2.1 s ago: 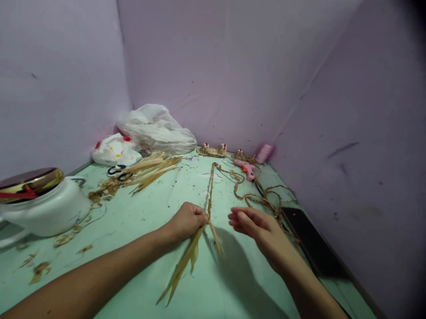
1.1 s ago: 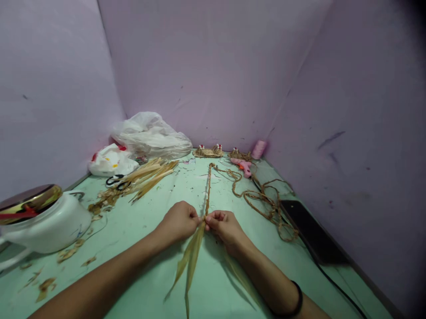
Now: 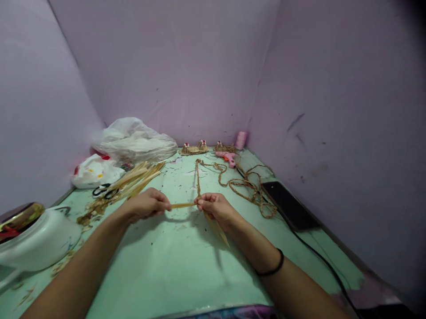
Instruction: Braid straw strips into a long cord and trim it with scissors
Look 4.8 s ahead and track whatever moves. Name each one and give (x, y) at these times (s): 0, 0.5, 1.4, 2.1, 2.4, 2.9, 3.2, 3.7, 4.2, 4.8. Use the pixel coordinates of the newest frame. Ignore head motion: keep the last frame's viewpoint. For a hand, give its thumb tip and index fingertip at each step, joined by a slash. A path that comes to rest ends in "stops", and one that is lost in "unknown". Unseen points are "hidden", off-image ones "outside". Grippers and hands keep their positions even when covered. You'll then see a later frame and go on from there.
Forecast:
braided straw cord: (199, 190) (221, 177) (197, 190) (195, 195) stops
left hand: (172, 208)/(168, 213) (259, 303)/(265, 260) (204, 208)/(200, 217) (194, 218)/(192, 222) (194, 218)/(191, 222) (197, 215)/(193, 218) (200, 214)/(194, 219) (202, 214)/(194, 220) (203, 213)/(196, 219) (200, 213)/(193, 217)
right hand: (197, 203)/(196, 204) (220, 187)/(220, 185) (195, 213)/(198, 214) (199, 218)/(202, 220) (196, 223)/(199, 223) (198, 221)/(204, 229) (199, 234)/(204, 253) (196, 252)/(205, 260) (199, 253)/(206, 262) (206, 241)/(217, 253)

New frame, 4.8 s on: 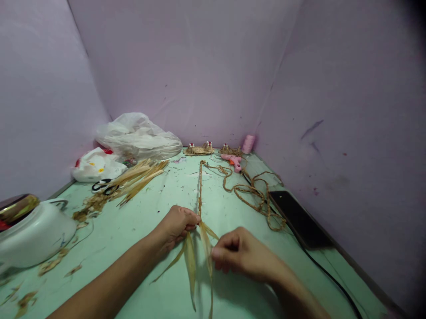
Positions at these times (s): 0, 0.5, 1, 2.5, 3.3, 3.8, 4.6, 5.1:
left hand: (202, 219)/(194, 223) (200, 220)/(193, 225) (203, 218)/(196, 224) (195, 245)/(201, 242) (196, 226)/(192, 229) (196, 229)/(194, 233) (200, 228)/(199, 234) (192, 228)/(188, 231)
right hand: (209, 253)/(219, 267) (200, 218)/(201, 221) (199, 217)/(203, 220) (197, 220)/(200, 221) (202, 223)/(201, 226) (199, 233)/(199, 241) (198, 223)/(203, 229) (196, 220)/(203, 227)

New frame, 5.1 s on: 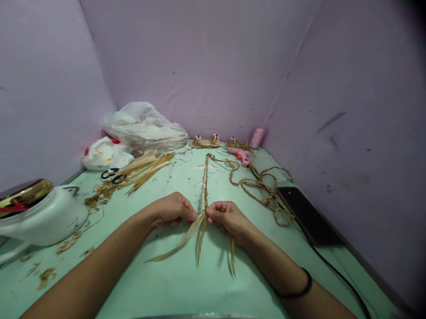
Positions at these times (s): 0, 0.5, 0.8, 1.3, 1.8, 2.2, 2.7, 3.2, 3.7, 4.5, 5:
left hand: (199, 218)/(194, 222) (199, 225)/(198, 224) (205, 226)/(196, 225) (204, 219)/(203, 224) (200, 216)/(197, 219) (202, 220)/(195, 219) (199, 221)/(195, 222) (205, 223)/(191, 219) (199, 221)/(189, 223) (201, 206)/(201, 202) (206, 216)/(199, 221)

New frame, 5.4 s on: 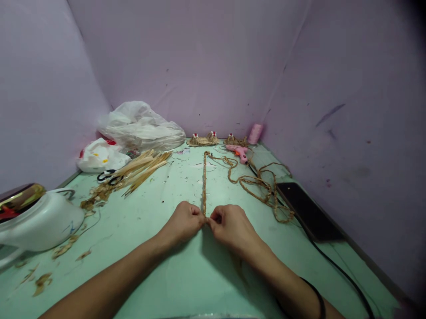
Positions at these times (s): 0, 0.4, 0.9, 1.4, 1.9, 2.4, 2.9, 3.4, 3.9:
left hand: (201, 222)/(197, 227) (201, 221)/(203, 226) (204, 220)/(202, 224) (196, 221)/(194, 231) (200, 242)/(207, 233) (204, 216)/(204, 224) (200, 224)/(198, 229) (200, 225)/(201, 228) (201, 223)/(198, 225)
right hand: (209, 221)/(210, 227) (203, 235)/(202, 247) (200, 216)/(204, 222) (203, 220)/(202, 224) (200, 219)/(203, 221) (202, 222)/(205, 224) (208, 225)/(206, 229) (207, 235)/(203, 235) (203, 224)/(205, 226)

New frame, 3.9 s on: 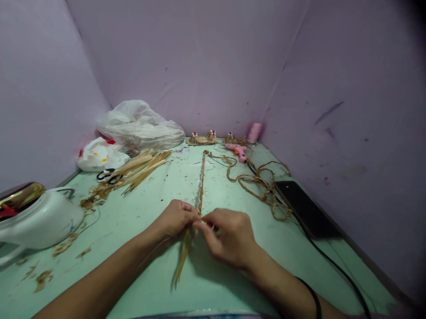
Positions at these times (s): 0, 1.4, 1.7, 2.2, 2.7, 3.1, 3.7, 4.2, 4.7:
left hand: (200, 221)/(197, 223) (198, 213)/(199, 211) (205, 220)/(203, 228) (198, 227)/(193, 229) (198, 229)/(196, 229) (200, 224)/(197, 230) (198, 233)/(198, 241) (200, 219)/(202, 225) (197, 227)/(195, 232)
right hand: (201, 222)/(204, 224) (198, 218)/(204, 221) (196, 219)/(202, 220) (205, 223)/(205, 228) (201, 237)/(202, 245) (201, 223)/(204, 227) (199, 224)/(201, 224) (196, 221)/(202, 222) (205, 225)/(206, 232)

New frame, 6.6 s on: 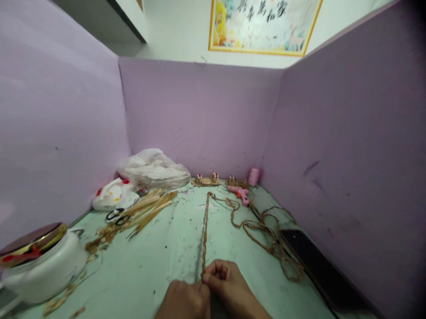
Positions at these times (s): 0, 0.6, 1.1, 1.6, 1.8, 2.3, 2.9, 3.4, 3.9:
left hand: (203, 305)/(203, 312) (207, 287)/(206, 293) (201, 291)/(200, 300) (207, 288)/(202, 293) (208, 289)/(206, 294) (202, 304)/outside (204, 277)/(203, 284) (199, 298)/(199, 305) (203, 295)/(203, 304)
right hand: (202, 280)/(207, 281) (203, 283)/(206, 279) (209, 293)/(211, 302) (215, 260)/(216, 279) (203, 275)/(208, 288) (205, 289)/(207, 291) (205, 286)/(208, 286) (212, 295)/(213, 302) (207, 310)/outside

